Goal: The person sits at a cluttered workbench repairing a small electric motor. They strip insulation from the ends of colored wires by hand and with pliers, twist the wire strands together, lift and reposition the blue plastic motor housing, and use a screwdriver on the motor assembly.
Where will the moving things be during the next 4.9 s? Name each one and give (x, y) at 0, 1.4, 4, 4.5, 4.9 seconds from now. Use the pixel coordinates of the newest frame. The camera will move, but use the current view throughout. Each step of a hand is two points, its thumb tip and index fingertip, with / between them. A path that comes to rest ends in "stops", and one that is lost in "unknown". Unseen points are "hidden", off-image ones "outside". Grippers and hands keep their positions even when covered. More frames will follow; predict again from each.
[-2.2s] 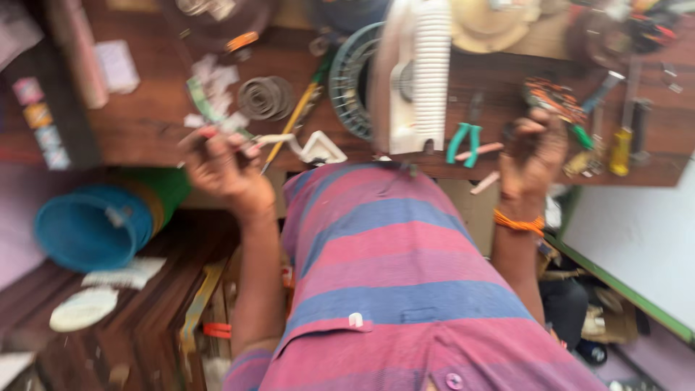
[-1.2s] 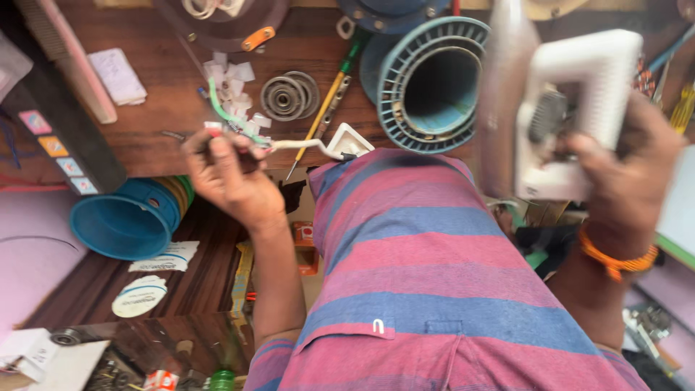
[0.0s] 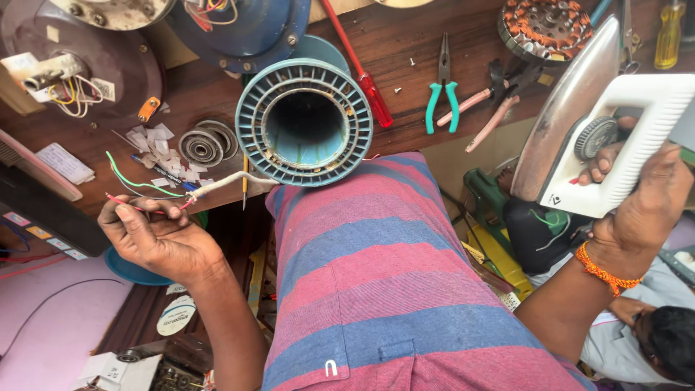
white clothes iron: (599, 133) hidden hidden hidden outside
white power cord with colored wires: (200, 192) (162, 208) (179, 194) (186, 190) (177, 176)
left hand: (118, 211)/(125, 204) (191, 189)/(190, 181) (179, 184)/(185, 186) (154, 194)/(162, 195) (181, 154)/(170, 148)
right hand: (669, 165)/(622, 144) outside outside (440, 43)/(431, 40) (434, 46)/(425, 41)

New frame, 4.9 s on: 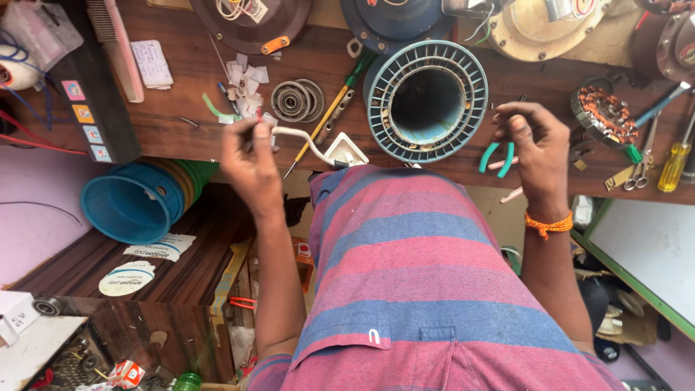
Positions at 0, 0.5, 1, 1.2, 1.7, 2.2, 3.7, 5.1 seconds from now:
white power cord with colored wires: (276, 130) (289, 100) (289, 100) (289, 100) (289, 100) (289, 100) hidden hidden
blue plastic spool-shaped housing: (426, 101) (420, 94) (459, 144) (463, 134) (411, 153) (459, 133) (276, 155) (450, 99)
left hand: (261, 122)/(253, 113) (383, 101)/(365, 60) (379, 139)/(376, 87) (368, 141)/(364, 97) (248, 124)/(306, 140) (414, 21)/(382, 73) (117, 169)/(188, 160) unknown
right hand: (513, 117)/(502, 113) (503, 119)/(494, 113) (495, 106)/(488, 62) (515, 69)/(492, 52) (471, 74)/(435, 64) (419, 93)/(394, 59) (501, 123)/(491, 110) (507, 105)/(518, 84)

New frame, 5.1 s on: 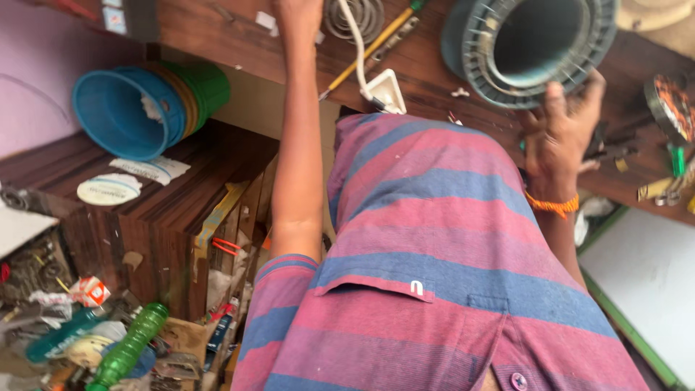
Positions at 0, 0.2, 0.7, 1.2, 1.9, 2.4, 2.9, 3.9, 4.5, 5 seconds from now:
white power cord with colored wires: hidden (334, 1) (326, 30) (359, 51) (377, 10) (408, 19) (446, 34) (490, 79) (490, 77) (483, 67)
blue plastic spool-shaped housing: (534, 38) (515, 22) stops
teal-handled long-nose pliers: (553, 115) (553, 115) (553, 115) (549, 106) (551, 112) (560, 117) (574, 110) stops
right hand: (563, 82)/(579, 64) (561, 122)/(564, 111) (526, 134)/(520, 130) (531, 103)/(537, 97) (523, 101)/(528, 85) (525, 114)/(517, 109) (528, 115)/(525, 106) (500, 95)/(513, 96) (498, 105)/(499, 88) (556, 79)/(555, 65)

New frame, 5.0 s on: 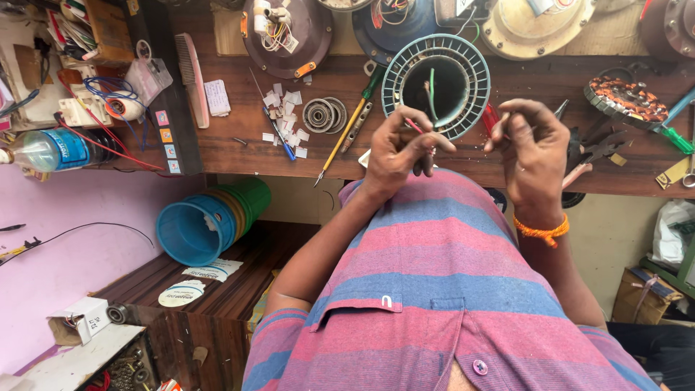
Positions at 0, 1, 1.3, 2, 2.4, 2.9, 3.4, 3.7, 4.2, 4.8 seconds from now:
white power cord with colored wires: (432, 125) (422, 100) (410, 98) (442, 121) (438, 119) (435, 120) (429, 106) (423, 97) (407, 115) (398, 128)
left hand: (429, 135)/(428, 128) (429, 103)/(436, 94) (433, 115)/(430, 110) (442, 134)/(444, 125) (441, 134)/(440, 125) (438, 133)/(440, 126) (436, 118)/(435, 94) (431, 106)/(433, 61) (402, 102)/(405, 82) (386, 118)/(351, 74)
right hand: (504, 114)/(499, 104) (482, 107)/(481, 104) (487, 105)/(479, 99) (465, 111)/(466, 103) (458, 114)/(458, 106) (449, 122)/(455, 110) (449, 108)/(458, 77) (436, 96)/(468, 19) (426, 108)/(436, 69) (394, 126)/(400, 108)

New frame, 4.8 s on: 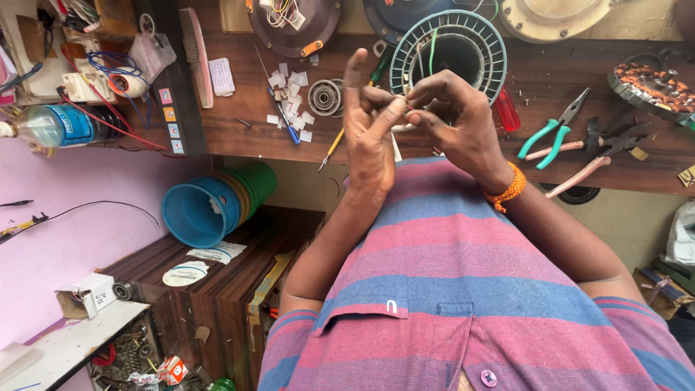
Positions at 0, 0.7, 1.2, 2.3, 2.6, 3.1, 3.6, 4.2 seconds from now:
white power cord with colored wires: (413, 115) (415, 117) (420, 119) (409, 129) (404, 129) (409, 130) (410, 128) (410, 124)
left hand: (400, 105)/(364, 55) (403, 119)/(394, 98) (401, 121)/(404, 107) (401, 131)/(400, 110) (391, 128)/(394, 120) (389, 117)/(393, 108) (392, 120)/(397, 114) (394, 120)/(401, 116)
right hand: (408, 113)/(415, 94) (414, 110)/(419, 105) (421, 112)/(423, 110) (409, 131)/(416, 124) (406, 131)/(407, 121) (413, 124)/(415, 115) stops

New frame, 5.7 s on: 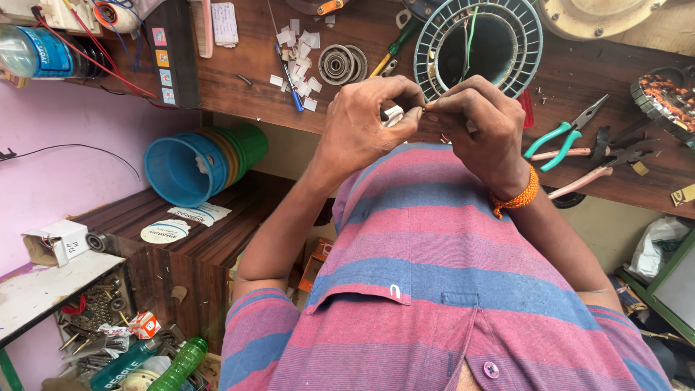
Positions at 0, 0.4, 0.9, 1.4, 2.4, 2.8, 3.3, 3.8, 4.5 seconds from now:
white power cord with colored wires: (426, 109) (428, 111) (398, 116) (371, 91) (464, 90) (458, 77) (438, 78) (435, 80) (435, 83)
teal-handled long-nose pliers: (570, 130) (570, 130) (570, 130) (570, 130) (581, 148) (479, 120) (459, 112) (454, 111) (453, 118)
left hand: (417, 114)/(418, 100) (412, 109)/(413, 102) (349, 114)/(354, 113) (326, 87)/(329, 88) (442, 94)/(448, 93) (439, 81)/(446, 81) (416, 84)/(421, 84) (411, 89)/(416, 87) (412, 95)/(417, 91)
right hand: (432, 109)/(437, 104) (431, 112)/(446, 99) (561, 134)/(552, 139) (649, 187)/(631, 182) (556, 173)/(575, 121) (495, 158)/(488, 94) (459, 132)/(457, 84) (455, 130)/(449, 84) (455, 133)/(447, 91)

